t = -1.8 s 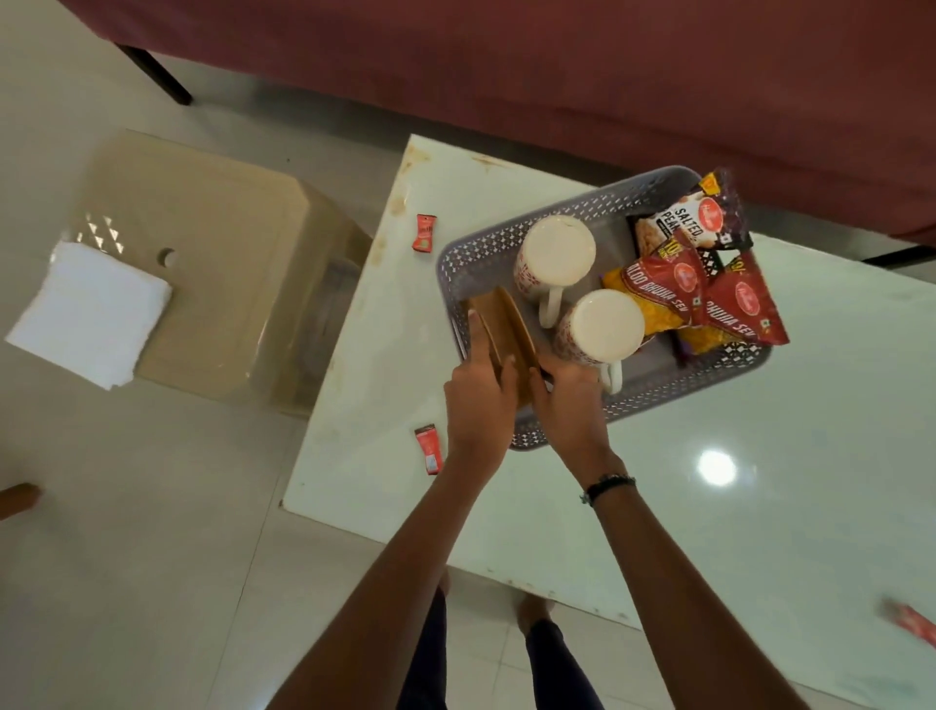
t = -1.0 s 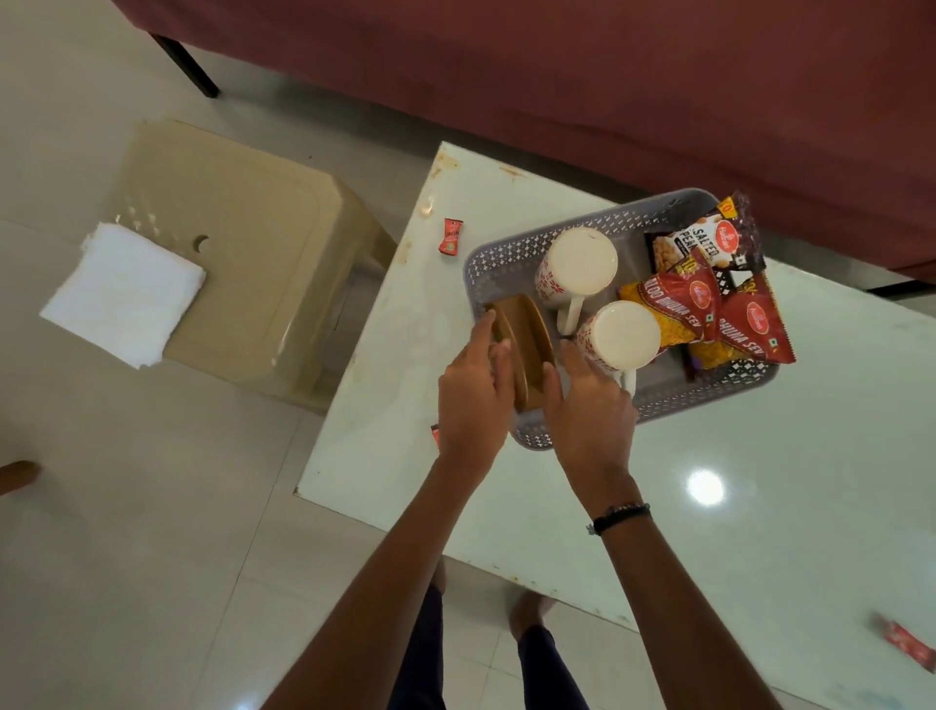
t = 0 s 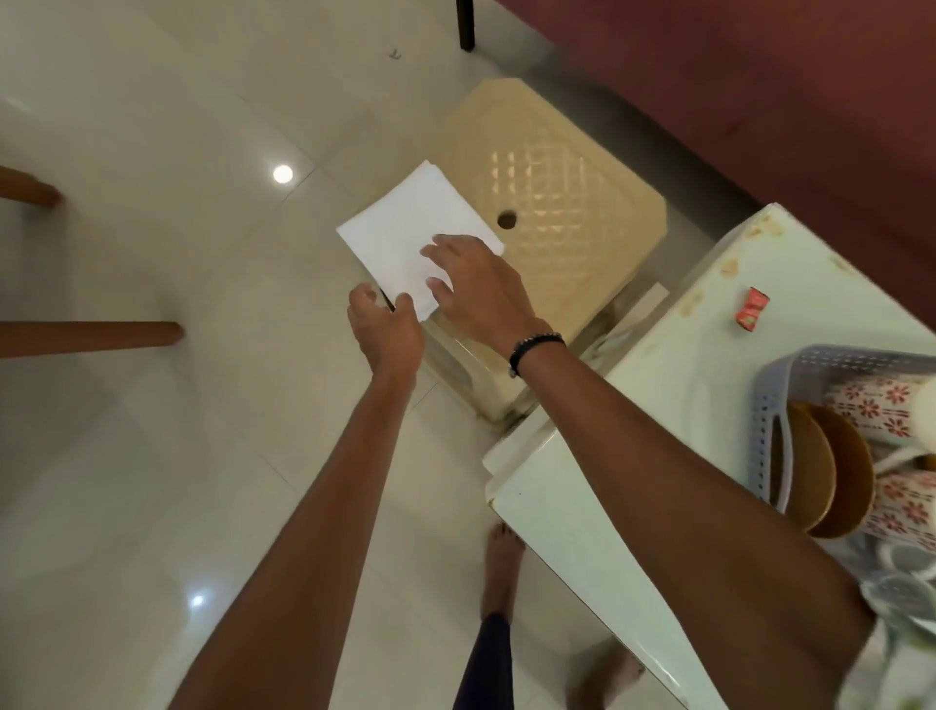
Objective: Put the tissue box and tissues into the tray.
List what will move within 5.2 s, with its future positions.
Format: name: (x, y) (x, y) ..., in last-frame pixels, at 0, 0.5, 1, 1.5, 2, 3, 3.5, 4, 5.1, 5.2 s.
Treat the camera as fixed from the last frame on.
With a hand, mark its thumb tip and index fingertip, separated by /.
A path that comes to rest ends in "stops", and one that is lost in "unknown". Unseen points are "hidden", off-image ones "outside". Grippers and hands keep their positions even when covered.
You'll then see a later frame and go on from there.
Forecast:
stack of white tissues: (420, 237) (422, 230) (437, 232) (588, 296) (865, 449) (873, 469) (865, 465) (849, 463) (839, 470) (841, 470)
left hand: (400, 296)/(374, 286) (407, 261)/(392, 264) (421, 249)/(417, 226) (587, 304)/(588, 268) (877, 486)/(837, 426) (885, 510)/(863, 515) (884, 498)/(857, 498) (867, 494)/(840, 498) (851, 497)/(823, 494) (855, 496)/(824, 492)
right hand: (436, 271)/(427, 239) (449, 283)/(433, 264) (453, 290)/(443, 258) (616, 303)/(610, 279) (902, 489)/(905, 478) (901, 492)/(909, 480) (895, 492)/(892, 492) (879, 493)/(882, 499) (874, 499)/(873, 500) (877, 500)/(874, 497)

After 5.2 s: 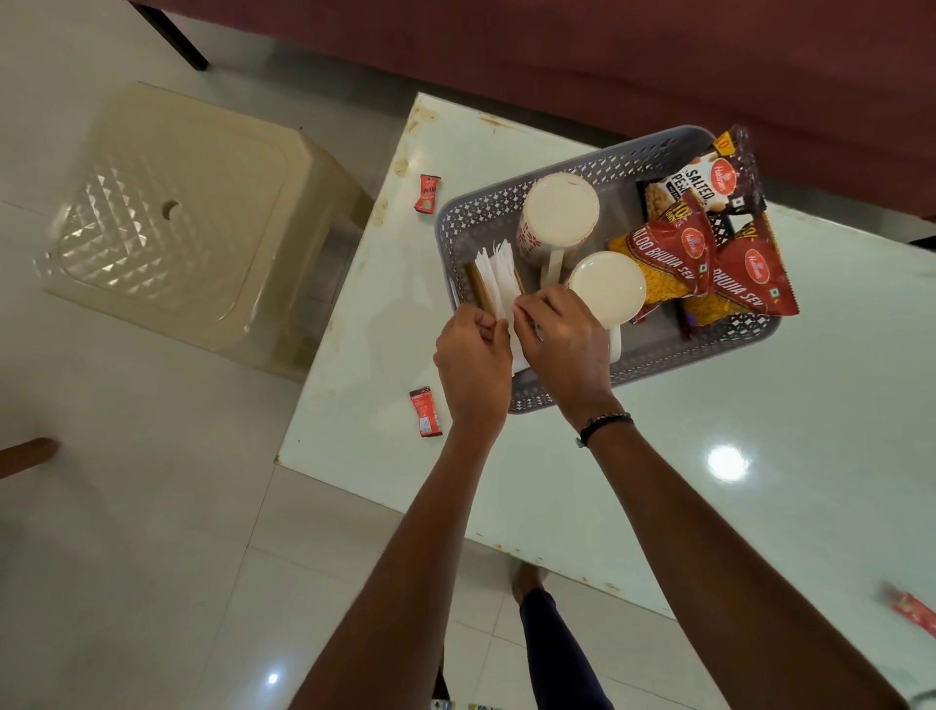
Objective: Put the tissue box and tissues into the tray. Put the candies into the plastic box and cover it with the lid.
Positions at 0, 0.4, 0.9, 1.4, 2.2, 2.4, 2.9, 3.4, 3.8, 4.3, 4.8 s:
brown wooden tissue holder: (478, 290) (478, 290) (478, 290) (526, 319) (641, 452) (661, 428) (663, 416) (656, 396) (657, 395) (670, 401) (670, 402)
stack of white tissues: (500, 296) (510, 310) (510, 310) (516, 318) (629, 445) (649, 419) (652, 408) (646, 389) (648, 390) (662, 395) (665, 396)
grey perforated plastic tray: (605, 268) (605, 268) (600, 274) (613, 290) (731, 478) (749, 449) (746, 432) (735, 413) (740, 414) (756, 422) (762, 424)
left hand: (502, 312)/(488, 321) (457, 359)/(460, 353) (461, 313)/(456, 304) (452, 281)/(474, 300) (584, 375)/(604, 404) (601, 348)/(621, 377) (600, 340)/(621, 367) (599, 323)/(618, 354) (602, 324)/(620, 354) (615, 331)/(631, 362) (618, 331)/(635, 363)
right hand: (521, 307)/(522, 306) (632, 337)/(624, 321) (776, 218)/(746, 228) (788, 225)/(761, 251) outside/(896, 533) outside/(915, 500) outside/(917, 468) outside/(889, 447) outside/(898, 451) outside/(913, 458) outside/(915, 460)

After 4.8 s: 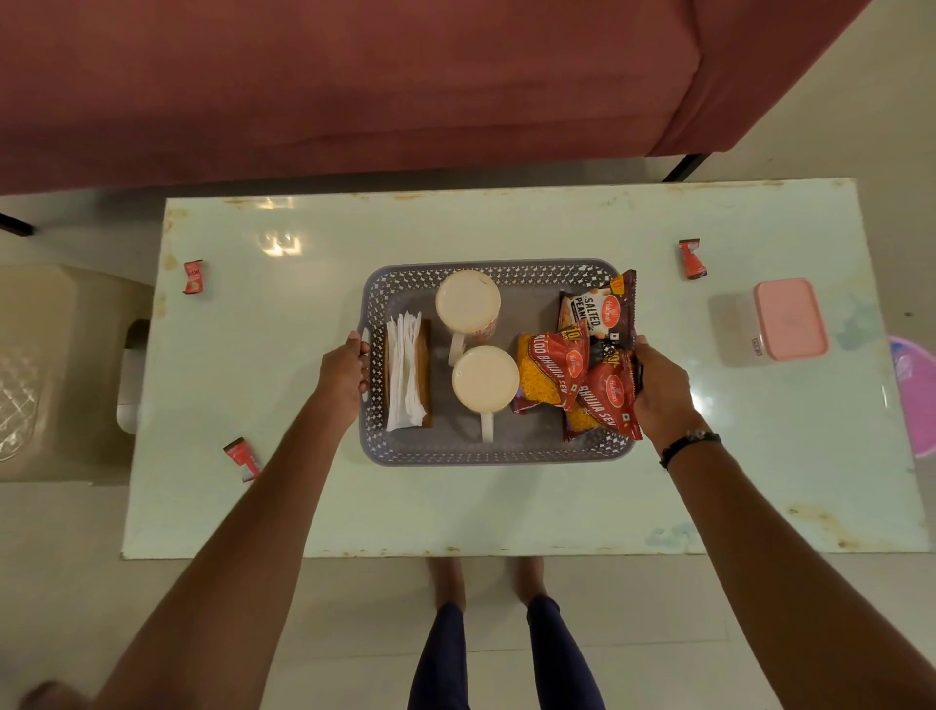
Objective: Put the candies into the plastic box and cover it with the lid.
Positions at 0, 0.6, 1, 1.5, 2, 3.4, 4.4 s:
clear plastic box: (778, 325) (778, 325) (778, 325) (792, 337) (756, 352) (729, 356) (729, 356)
pink plastic lid: (791, 318) (791, 318) (791, 318) (798, 330) (832, 331) (809, 353) (809, 353)
red wrapped candy: (692, 258) (692, 258) (692, 258) (692, 258) (692, 258) (683, 260) (783, 358)
red wrapped candy: (707, 470) (707, 470) (707, 470) (707, 470) (707, 470) (707, 470) (749, 368)
left hand: (355, 332)/(371, 352) (404, 367)/(396, 356) (716, 365)/(715, 356) (766, 343)/(732, 346) (738, 326)/(755, 337) (699, 364)/(685, 349) (789, 368)/(769, 370)
right hand: (632, 337)/(611, 347) (680, 388)/(685, 375) (780, 366)/(822, 335) (782, 351)/(806, 316) (864, 351)/(848, 316) (701, 252)/(706, 243) (802, 360)/(810, 357)

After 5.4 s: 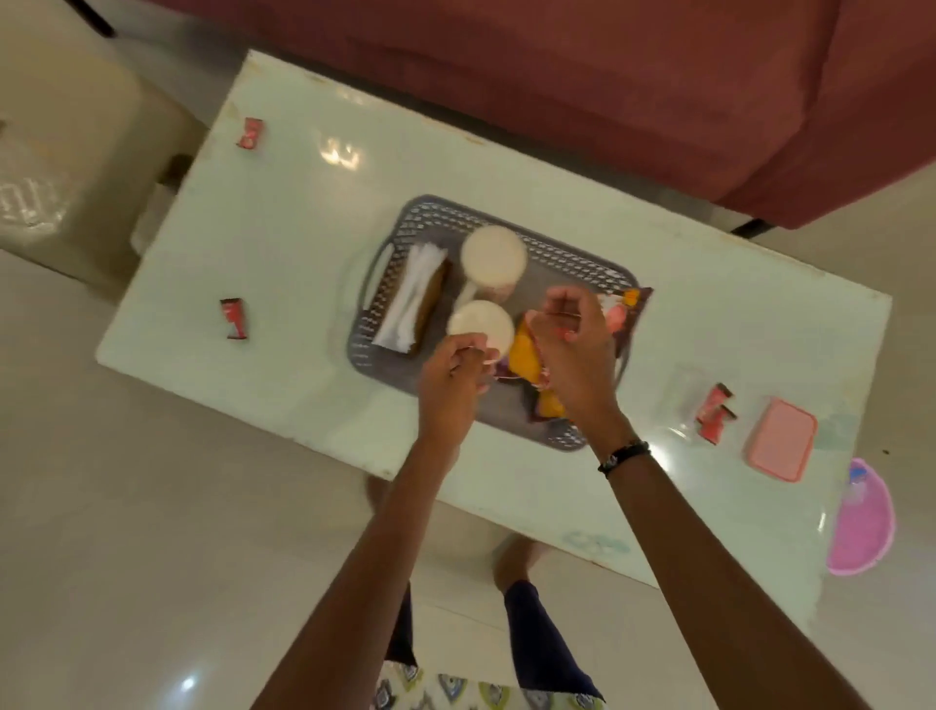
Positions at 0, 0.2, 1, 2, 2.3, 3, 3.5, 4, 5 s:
clear plastic box: (703, 407) (703, 407) (703, 407) (703, 407) (703, 407) (703, 407) (703, 407) (703, 407) (720, 417)
pink plastic lid: (781, 439) (781, 439) (781, 439) (781, 439) (781, 439) (781, 439) (779, 438) (764, 417) (725, 411)
red wrapped candy: (252, 133) (252, 133) (252, 133) (344, 306) (555, 342) (780, 425) (748, 414) (748, 414) hidden
red wrapped candy: (234, 318) (234, 318) (239, 313) (287, 304) (503, 339) (748, 405) (748, 405) (748, 405) hidden
left hand: (481, 348)/(486, 342) (288, 331)/(289, 319) (242, 306)/(231, 306) (289, 289)/(283, 293) (510, 327)/(504, 326) (711, 409)/(708, 407) (714, 404)/(707, 391) (708, 412)/(708, 398) (722, 406)/(714, 396)
right hand: (535, 315)/(547, 298) (360, 270)/(365, 250) (254, 188)/(235, 147) (341, 311)/(327, 294) (562, 345)/(558, 331) (803, 434)/(795, 422) (770, 443)/(830, 450) (787, 439)/(797, 395) (723, 413)/(757, 398)

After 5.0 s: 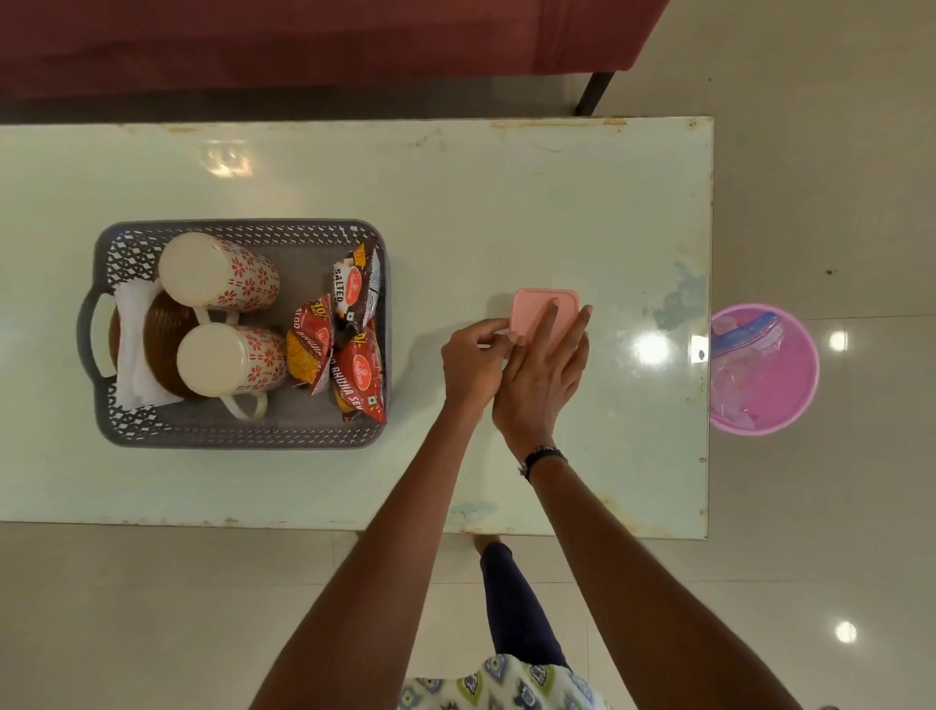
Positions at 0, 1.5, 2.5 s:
clear plastic box: (540, 337) (455, 343) (419, 345)
pink plastic lid: (544, 328) (456, 334) (421, 335)
left hand: (513, 333)/(511, 321) (449, 388)/(448, 336) (423, 397)/(418, 349)
right hand: (520, 338)/(556, 306) (481, 353)/(484, 338) (465, 375)/(472, 343)

